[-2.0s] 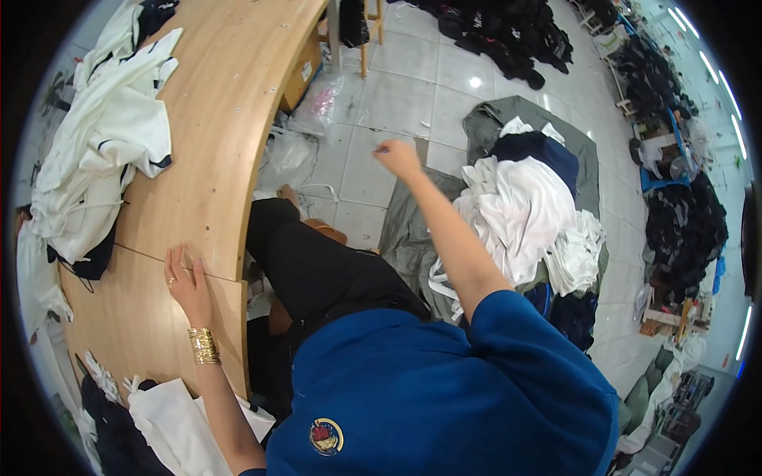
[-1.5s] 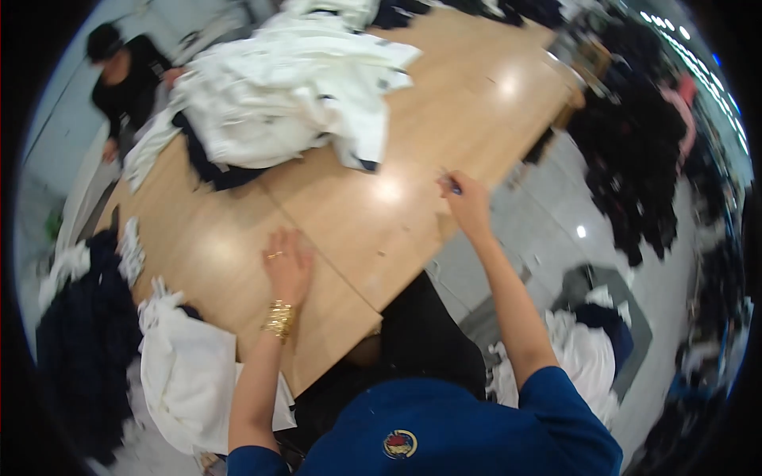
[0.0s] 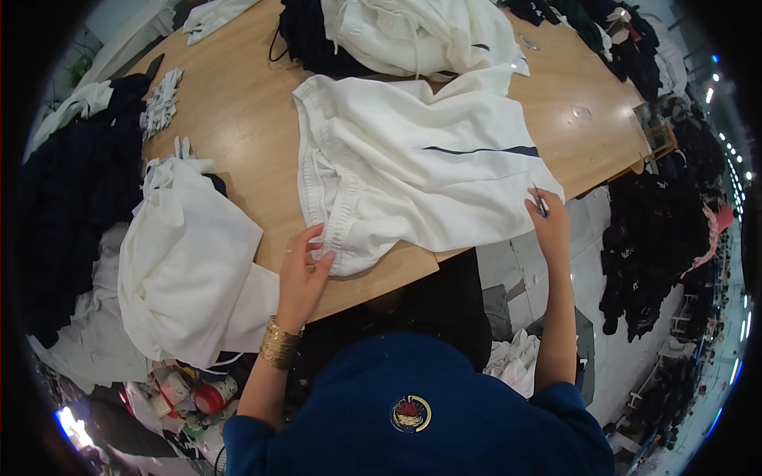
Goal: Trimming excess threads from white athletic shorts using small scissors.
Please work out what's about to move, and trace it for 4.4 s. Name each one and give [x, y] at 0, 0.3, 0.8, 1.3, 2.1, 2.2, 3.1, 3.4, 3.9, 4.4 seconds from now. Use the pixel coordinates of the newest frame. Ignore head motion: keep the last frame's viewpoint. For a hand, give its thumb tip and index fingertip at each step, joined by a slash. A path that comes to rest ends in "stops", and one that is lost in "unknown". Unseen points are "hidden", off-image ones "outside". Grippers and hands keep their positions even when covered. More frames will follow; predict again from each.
small blue-handled thread snips: [541, 203] [513, 225] [451, 288] [602, 227] [627, 213] [625, 215] [625, 129] [587, 176] [510, 186] [509, 190]
white athletic shorts with navy stripe: [417, 167] [418, 171] [441, 199] [434, 178] [415, 198] [419, 204] [401, 154] [411, 111] [390, 164] [388, 173]
left hand: [333, 254]/[320, 224] [373, 264]/[361, 245] [341, 257]/[357, 228] [280, 150]/[291, 165] [228, 154]/[248, 172] [223, 155]/[241, 173] [235, 65]/[232, 75] [241, 153]/[236, 148] [292, 178]/[289, 179] [297, 191]/[292, 175]
right hand: [524, 204]/[528, 191] [492, 219]/[496, 208] [437, 293]/[442, 265] [583, 238]/[580, 228] [610, 230]/[611, 225] [607, 231]/[605, 224] [605, 126]/[601, 115] [563, 171]/[569, 161] [490, 182]/[499, 179] [488, 198]/[491, 180]

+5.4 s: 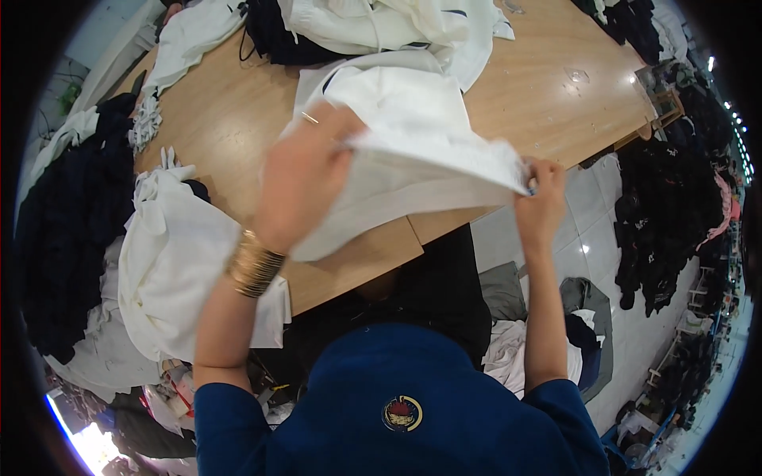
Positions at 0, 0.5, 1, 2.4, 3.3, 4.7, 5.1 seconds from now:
small blue-handled thread snips: [531, 182] [643, 127] [650, 132] [443, 217] [438, 231] stops
white athletic shorts with navy stripe: [399, 149] [384, 168] [360, 210] [386, 219] [383, 222] [390, 222] [391, 222]
left hand: [343, 149]/[357, 129] [143, 119]/[152, 111] [108, 181]/[121, 183] [395, 214]/[391, 218] [404, 217]/[396, 230] [411, 214]/[406, 233] [413, 215]/[407, 235]
right hand: [519, 183]/[526, 159] [616, 144]/[614, 128] [626, 157]/[626, 141] [434, 225]/[444, 203] [433, 240]/[447, 222] [430, 246]/[452, 225] [428, 243]/[452, 232]

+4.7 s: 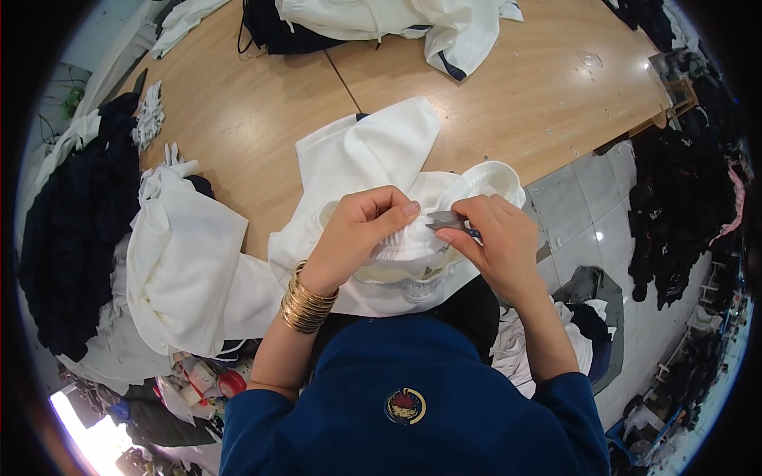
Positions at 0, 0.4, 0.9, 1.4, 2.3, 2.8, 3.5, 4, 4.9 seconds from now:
small blue-handled thread snips: [450, 221] [449, 223] [455, 224] [445, 243] [458, 244] [452, 243] [455, 242] [501, 208] [458, 244]
left hand: [415, 203]/[409, 223] [416, 205]/[411, 225] [413, 203]/[408, 223] [415, 208]/[412, 221] [412, 205]/[414, 217] [414, 207]/[418, 220] [412, 207]/[417, 221] [417, 232]/[429, 227] [407, 220]/[422, 191]
right hand: [435, 237]/[459, 215] [433, 234]/[458, 222] [439, 234]/[462, 222] [428, 254]/[455, 238] [443, 251]/[469, 239] [437, 253]/[464, 237] [436, 254]/[460, 236] [460, 209]/[463, 200] [442, 240]/[433, 228]

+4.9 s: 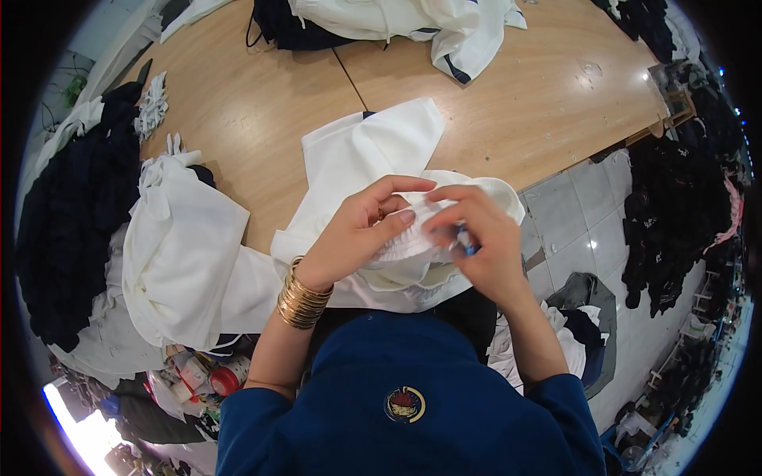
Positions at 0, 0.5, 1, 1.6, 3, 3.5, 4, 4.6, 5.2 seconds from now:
small blue-handled thread snips: [462, 238] [499, 208] [484, 232] [483, 293] [487, 251] [470, 252] [468, 252] [597, 354] [577, 381]
left hand: [414, 213]/[427, 185] [413, 240]/[425, 182] [393, 265]/[411, 208] [406, 227]/[434, 220] [392, 234]/[399, 198] [425, 246]/[411, 207] [426, 248]/[412, 216] [412, 237]/[396, 196] [335, 199]/[333, 173]
right hand: [446, 234]/[438, 221] [456, 213]/[460, 185] [451, 251]/[454, 224] [470, 259]/[469, 241] [457, 263]/[483, 227] [451, 264]/[477, 242] [450, 264]/[474, 247] [525, 400]/[530, 347] outside/[603, 472]

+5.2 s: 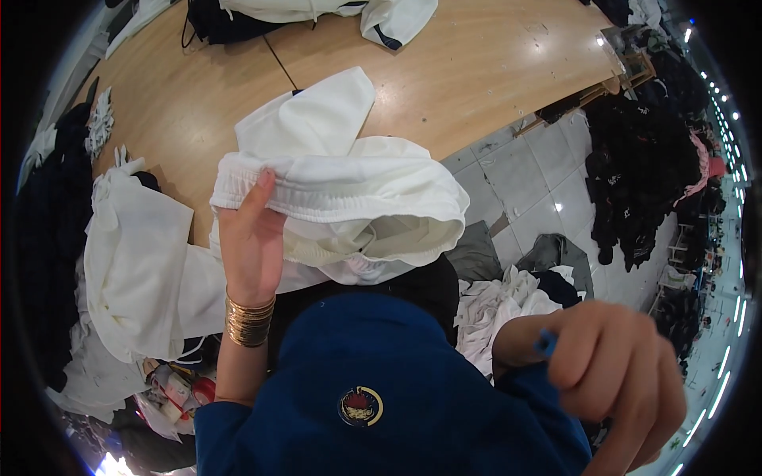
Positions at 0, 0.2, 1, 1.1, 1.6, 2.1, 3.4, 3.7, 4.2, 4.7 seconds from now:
small blue-handled thread snips: [548, 343] [494, 207] [353, 151] [463, 102] [460, 77] [477, 66] [336, 202] [324, 199] [317, 196] [481, 121]
white athletic shorts with navy stripe: [333, 184] [327, 178] [263, 89] [282, 120] [295, 132] [301, 133] [290, 123] [293, 119] [292, 118] [295, 146]
left hand: [260, 178]/[258, 153] [245, 163]/[253, 139] [94, 62]/[118, 41] [129, 120]/[149, 106] [236, 205]/[243, 198] [261, 224]/[241, 186] [286, 207]/[283, 199] [282, 205]/[279, 200] [285, 208]/[282, 205] [194, 265]/[194, 272]
right hand: [617, 462]/[599, 449] [442, 217]/[452, 179] [351, 110]/[336, 101] [399, 99]/[383, 102] [444, 74]/[447, 72] [451, 68]/[458, 65] [329, 213]/[342, 191] [319, 207]/[336, 188] [316, 205]/[333, 191] [460, 123]/[477, 112]

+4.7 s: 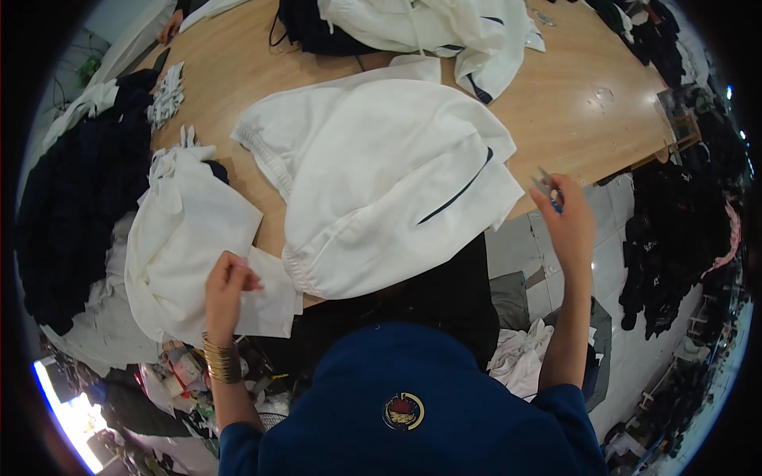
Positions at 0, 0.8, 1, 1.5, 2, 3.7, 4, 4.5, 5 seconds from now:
small blue-handled thread snips: [551, 192] [449, 214] [428, 214] [405, 201] [396, 201] [473, 221] [482, 221] [512, 230] [498, 238]
white athletic shorts with navy stripe: [381, 178] [379, 176] [374, 174] [369, 173] [368, 173] [362, 175] stops
left hand: [255, 266]/[253, 273] [371, 206]/[369, 200] [372, 203]/[368, 198] [369, 199]/[363, 197] [365, 196]/[362, 193] [378, 241]/[382, 222] [397, 212]/[416, 205] [394, 212]/[413, 198] [404, 226]/[408, 193]
right hand: [534, 190]/[549, 182] [445, 220]/[441, 205] [428, 218]/[423, 201] [397, 209]/[408, 195] [389, 208]/[407, 197] [457, 221]/[461, 202] [450, 218]/[457, 202] [474, 211]/[481, 205] [472, 227]/[478, 216]

